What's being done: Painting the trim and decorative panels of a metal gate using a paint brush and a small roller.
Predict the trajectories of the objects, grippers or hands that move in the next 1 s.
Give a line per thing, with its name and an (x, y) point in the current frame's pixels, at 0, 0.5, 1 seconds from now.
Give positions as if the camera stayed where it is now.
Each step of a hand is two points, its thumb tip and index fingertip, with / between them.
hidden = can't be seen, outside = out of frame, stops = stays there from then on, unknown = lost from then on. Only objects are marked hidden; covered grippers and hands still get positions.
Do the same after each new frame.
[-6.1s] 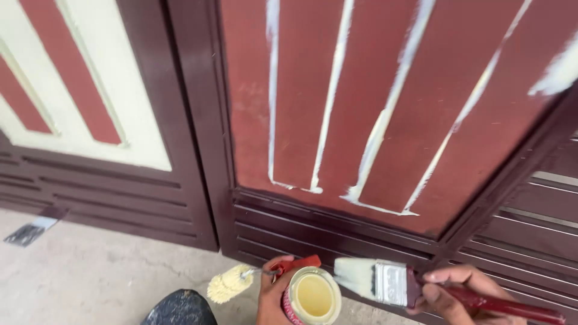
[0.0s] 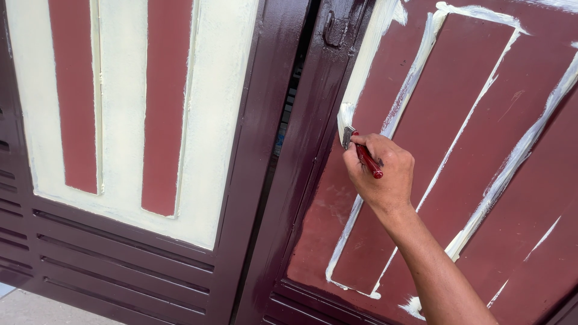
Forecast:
red-handled paint brush: (358, 146) (352, 171) outside
right hand: (354, 144)/(353, 147) (349, 170)/(349, 167) (412, 318)/(414, 311)

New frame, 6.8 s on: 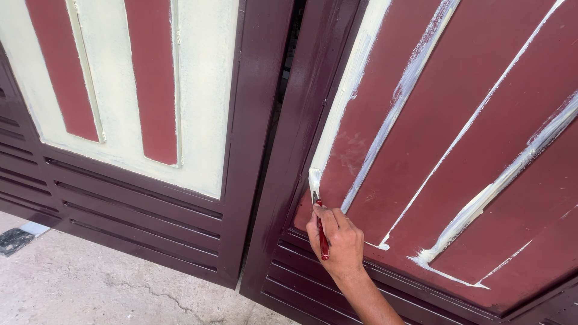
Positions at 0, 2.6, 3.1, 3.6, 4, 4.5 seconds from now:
red-handled paint brush: (319, 215) (329, 264) outside outside outside outside
right hand: (315, 214)/(319, 208) (321, 264)/(325, 254) outside outside outside outside

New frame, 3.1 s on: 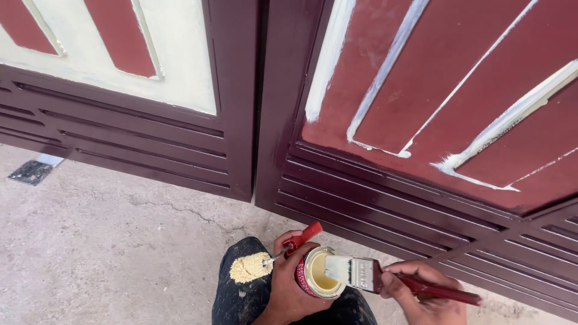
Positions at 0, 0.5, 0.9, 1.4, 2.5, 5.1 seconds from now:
red-handled paint brush: (393, 280) (393, 281) (373, 294) (387, 279) (376, 217) (335, 164)
small red can of cream paint: (321, 274) (319, 271) (321, 267) (321, 269) (317, 290) hidden
small paint roller with red handle: (273, 259) (274, 262) (277, 256) (278, 255) (275, 283) hidden
left hand: (336, 293)/(318, 251) (333, 290)/(319, 248) (335, 288)/(316, 244) (336, 287)/(318, 247) (315, 288)/(311, 274) unknown
right hand: (392, 271)/(391, 267) (386, 276)/(386, 275) (388, 290)/(388, 284) (388, 281)/(385, 276) (385, 221)/(380, 214) (330, 162)/(333, 155)

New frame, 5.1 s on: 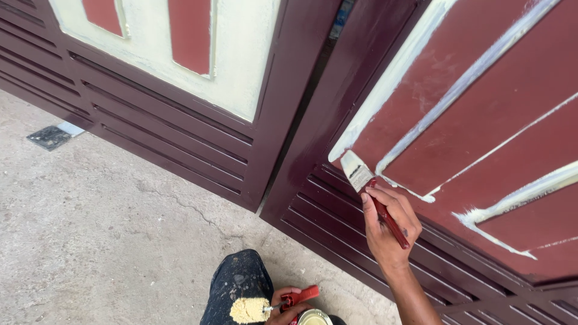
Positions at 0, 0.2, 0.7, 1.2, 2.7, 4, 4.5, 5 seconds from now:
red-handled paint brush: (373, 194) (370, 191) (366, 187) (369, 175) (373, 193) (348, 186) (363, 196) (385, 210)
small red can of cream paint: hidden (315, 320) (326, 285) (320, 278) (314, 279) stops
small paint roller with red handle: hidden (275, 297) (294, 251) (288, 248) (284, 248) stops
right hand: (367, 191)/(372, 185) (365, 191)/(369, 184) (359, 183)/(366, 178) (360, 174)/(366, 170) (368, 194)/(369, 186) (354, 193)/(347, 177) (362, 199)/(363, 188) (382, 212)/(385, 200)

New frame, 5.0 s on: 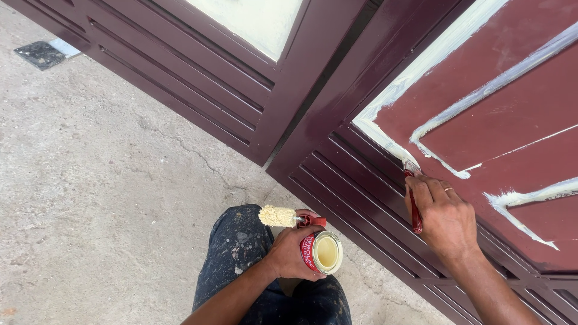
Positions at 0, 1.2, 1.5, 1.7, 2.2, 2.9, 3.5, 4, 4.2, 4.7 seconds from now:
red-handled paint brush: (413, 190) (449, 218) (458, 229) (469, 239) (427, 285) (407, 299) (399, 313) (396, 319) (424, 322) (411, 319)
small red can of cream paint: (322, 253) (322, 251) (322, 253) (321, 254) (335, 256) (338, 255) (339, 253) (339, 255) (337, 252) (353, 253)
small paint roller with red handle: (294, 218) (294, 217) (294, 219) (293, 219) (305, 220) (305, 228) (306, 233) (306, 226) (302, 223) (317, 221)
left hand: (321, 279)/(323, 232) (321, 279)/(324, 231) (320, 280)/(324, 232) (321, 281)/(324, 233) (336, 283)/(339, 237) (341, 279)/(340, 233) (341, 276)/(341, 231) (338, 278)/(341, 232) (338, 276)/(339, 229) (352, 280)/(357, 232)
right hand: (409, 191)/(414, 180) (445, 221)/(452, 212) (453, 230)/(461, 219) (463, 241)/(471, 229) (424, 286)/(427, 276) (398, 301)/(397, 293) (412, 314)/(403, 309) outside/(391, 318) outside/(415, 318) outside/(408, 311)

